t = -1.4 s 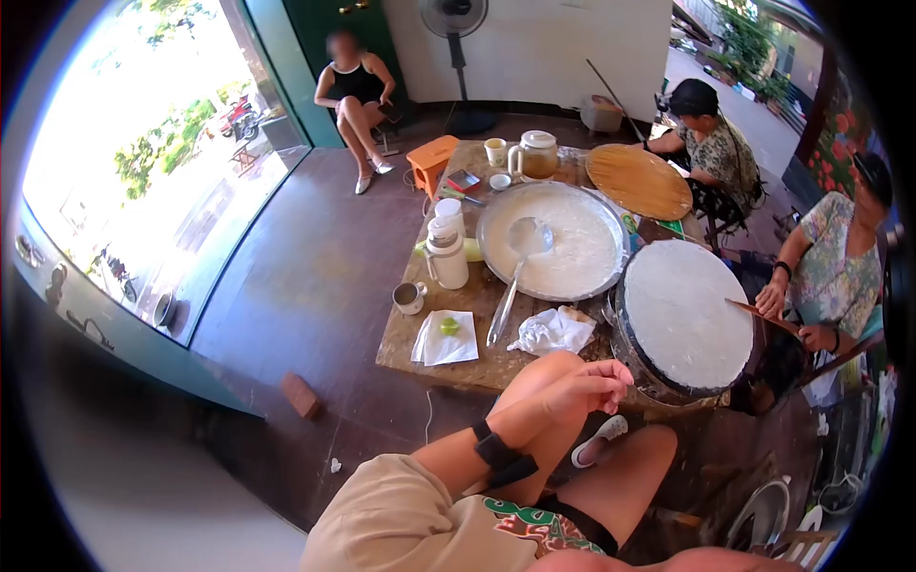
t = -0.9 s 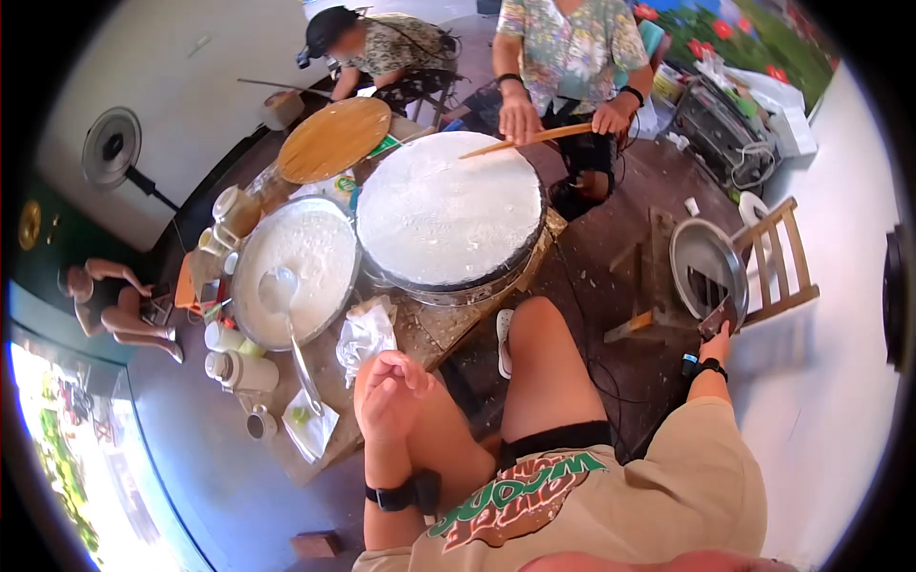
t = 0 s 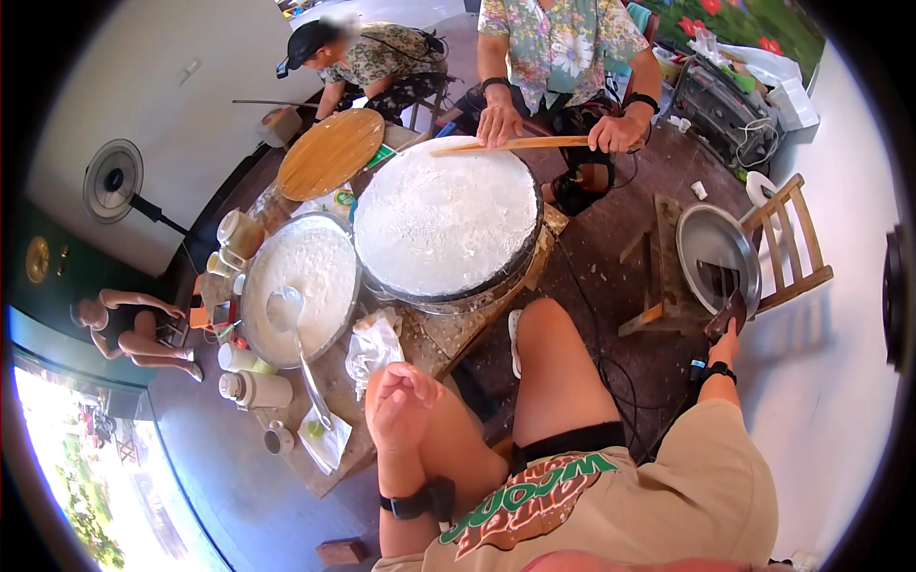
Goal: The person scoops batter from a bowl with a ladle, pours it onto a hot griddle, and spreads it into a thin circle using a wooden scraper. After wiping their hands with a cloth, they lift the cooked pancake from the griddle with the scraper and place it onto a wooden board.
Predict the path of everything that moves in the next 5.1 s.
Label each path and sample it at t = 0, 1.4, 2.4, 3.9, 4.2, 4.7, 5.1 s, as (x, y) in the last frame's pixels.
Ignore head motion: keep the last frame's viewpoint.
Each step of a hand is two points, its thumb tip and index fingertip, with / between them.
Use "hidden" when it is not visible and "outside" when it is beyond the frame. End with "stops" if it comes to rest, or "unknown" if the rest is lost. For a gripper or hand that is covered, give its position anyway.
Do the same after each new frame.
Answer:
dark brown half-moon scraper: (727, 313) (726, 313) (724, 317) (439, 187) (434, 181) (457, 247) (460, 290)
left hand: (397, 393)/(410, 375) (397, 395)/(410, 375) (393, 393)/(411, 382) (420, 203)/(420, 194) (412, 192)/(414, 188) (427, 256)/(438, 247) (427, 303)/(441, 289)
right hand: (735, 317)/(727, 326) (734, 315)/(727, 325) (721, 321)/(729, 322) (460, 182)/(451, 176) (460, 168)/(452, 166) (490, 244)/(483, 239) (492, 291)/(491, 289)

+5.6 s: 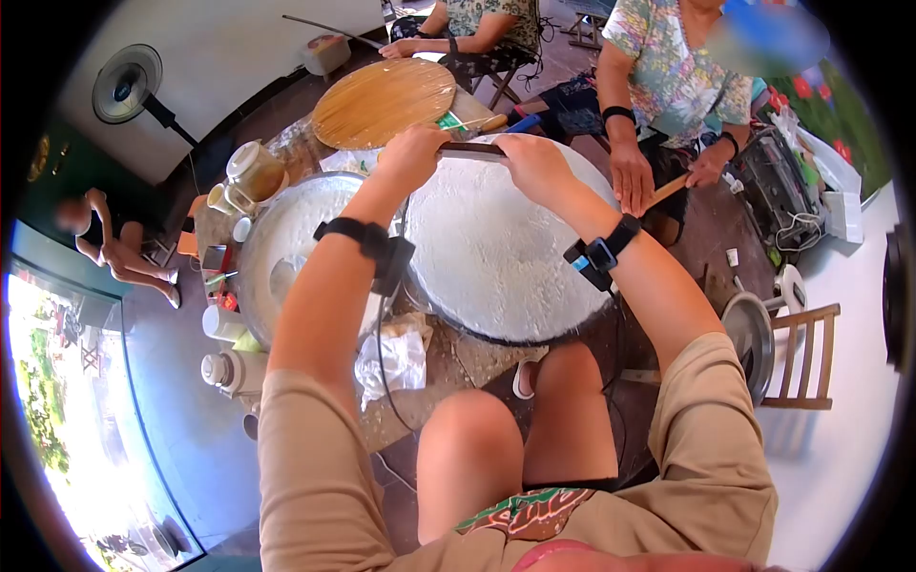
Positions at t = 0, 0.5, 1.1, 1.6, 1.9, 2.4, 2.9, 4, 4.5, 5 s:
dark brown half-moon scraper: (471, 150) (462, 143) (415, 202) (439, 307) (499, 355) (540, 211) (523, 168) (505, 277) (472, 141) (431, 214)
left hand: (437, 157)/(447, 144) (437, 143)/(441, 139) (385, 200)/(390, 200) (410, 319)/(413, 319) (468, 370)/(470, 368) (494, 202)/(500, 204) (486, 164)/(493, 164) (454, 271)/(462, 271) (436, 141)/(448, 140) (396, 207)/(402, 209)
right hand: (508, 158)/(503, 152) (486, 151)/(487, 146) (442, 204)/(438, 199) (470, 304)/(463, 300) (533, 348)/(524, 343) (570, 223)/(559, 210) (549, 177)/(543, 172) (540, 291)/(534, 281) (498, 151)/(497, 142) (460, 215)/(460, 212)

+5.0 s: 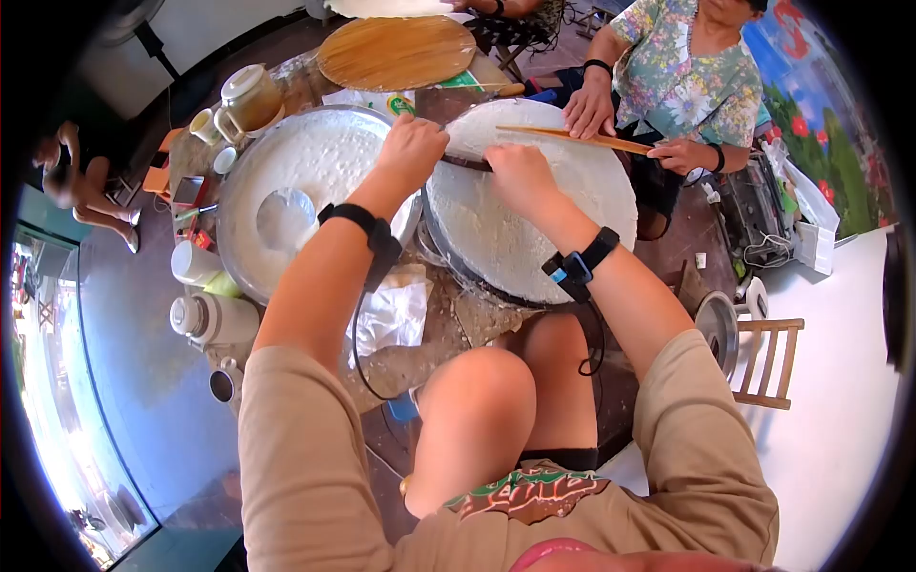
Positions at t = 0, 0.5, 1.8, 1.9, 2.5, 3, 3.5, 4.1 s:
dark brown half-moon scraper: (465, 162) (488, 272) (524, 125) (510, 141) (541, 285) (601, 311) (525, 122) (533, 159)
left hand: (427, 147)/(434, 151) (451, 274)/(453, 277) (484, 120)/(490, 120) (475, 135)/(476, 139) (496, 301)/(499, 299) (556, 318)/(558, 316) (492, 127)/(494, 123) (498, 165)/(500, 164)
right hand: (498, 167)/(497, 165) (525, 273)/(523, 271) (550, 135)/(546, 129) (539, 148)/(535, 142) (569, 279)/(564, 276) (628, 311)/(623, 305) (549, 122)/(543, 117) (562, 156)/(558, 155)

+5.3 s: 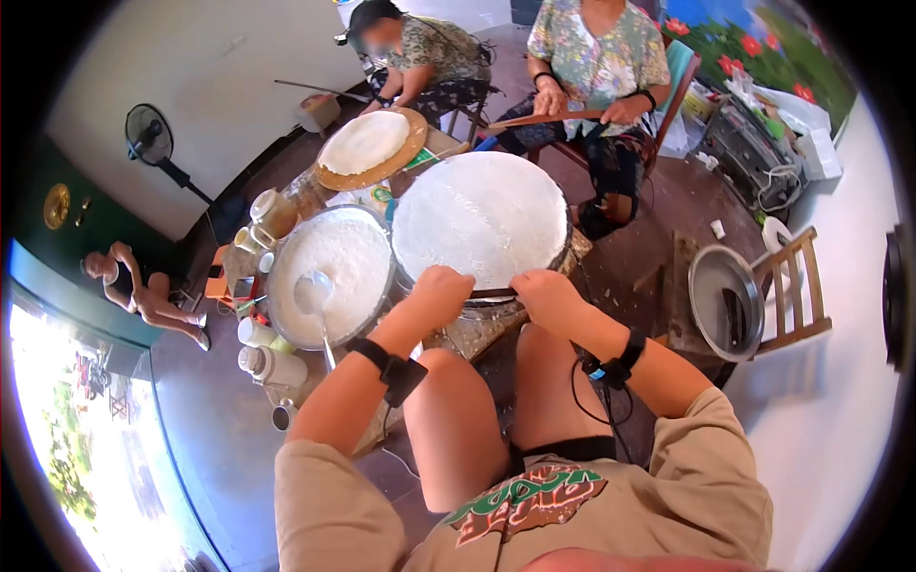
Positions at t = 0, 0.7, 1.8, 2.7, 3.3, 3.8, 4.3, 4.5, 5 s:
dark brown half-moon scraper: (491, 295) (430, 165) (421, 271) (473, 251) (431, 177) (469, 211) (478, 283) (476, 296) (478, 310)
left hand: (453, 297)/(456, 293) (406, 171)/(410, 169) (392, 277)/(396, 275) (438, 251)/(445, 244) (406, 189)/(411, 187) (439, 220)/(444, 217) (449, 281)/(455, 280) (448, 292)/(453, 291) (446, 308)/(452, 307)
right hand: (526, 294)/(520, 290) (452, 165)/(449, 163) (444, 265)/(441, 263) (506, 253)/(499, 248) (451, 170)/(446, 169) (493, 208)/(489, 207) (508, 284)/(504, 282) (504, 296)/(503, 293) (504, 320)/(503, 317)

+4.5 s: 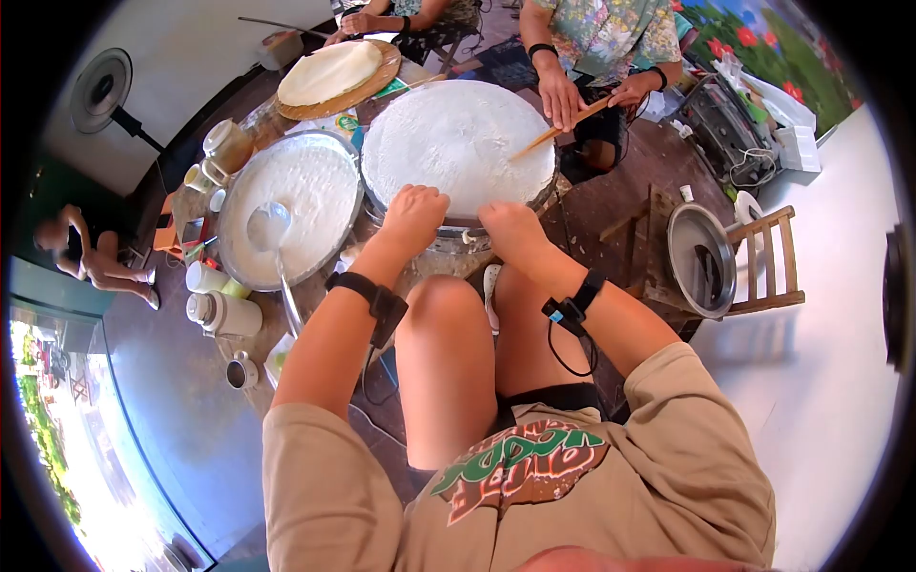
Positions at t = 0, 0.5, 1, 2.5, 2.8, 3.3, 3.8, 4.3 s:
dark brown half-moon scraper: (461, 223) (462, 238) (368, 188) (492, 192) (475, 120) (494, 151) (474, 221) (447, 144)
left hand: (428, 218)/(435, 217) (426, 236)/(433, 235) (371, 218)/(348, 203) (463, 218)/(471, 158) (449, 129)/(455, 125) (467, 146)/(478, 145) (445, 215)/(461, 209) (418, 146)/(431, 142)
right hand: (492, 225)/(491, 221) (490, 251)/(489, 247) (403, 237)/(402, 220) (529, 191)/(524, 181) (498, 115)/(491, 114) (518, 156)/(513, 150) (500, 229)/(500, 224) (477, 144)/(470, 142)

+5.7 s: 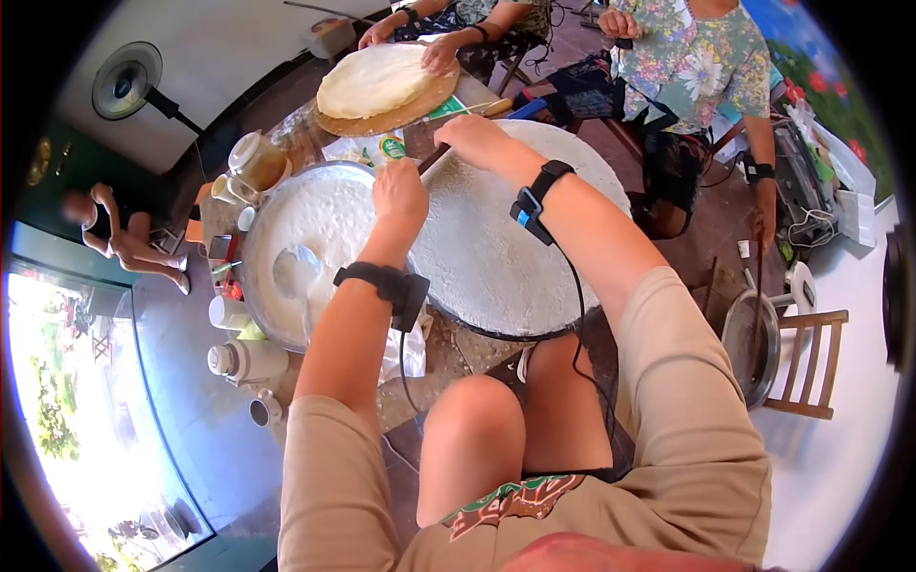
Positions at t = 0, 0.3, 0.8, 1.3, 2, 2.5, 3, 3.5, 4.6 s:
dark brown half-moon scraper: (432, 157) (448, 172) (484, 245) (511, 343) (517, 191) (529, 255) (495, 358) (453, 268) (444, 312)
left hand: (406, 182)/(409, 175) (422, 193)/(426, 187) (452, 254)/(459, 250) (478, 344)/(483, 342) (484, 200)/(490, 197) (498, 250)/(511, 248) (467, 354)/(481, 342) (483, 478)/(477, 455) (481, 450)/(481, 437)
right hand: (449, 145)/(443, 146) (468, 160)/(466, 161) (516, 242)/(514, 240) (545, 348)/(544, 346) (544, 186)/(535, 182) (560, 264)/(559, 260) (515, 358)/(520, 352) (471, 284)/(493, 252) (492, 319)/(458, 308)

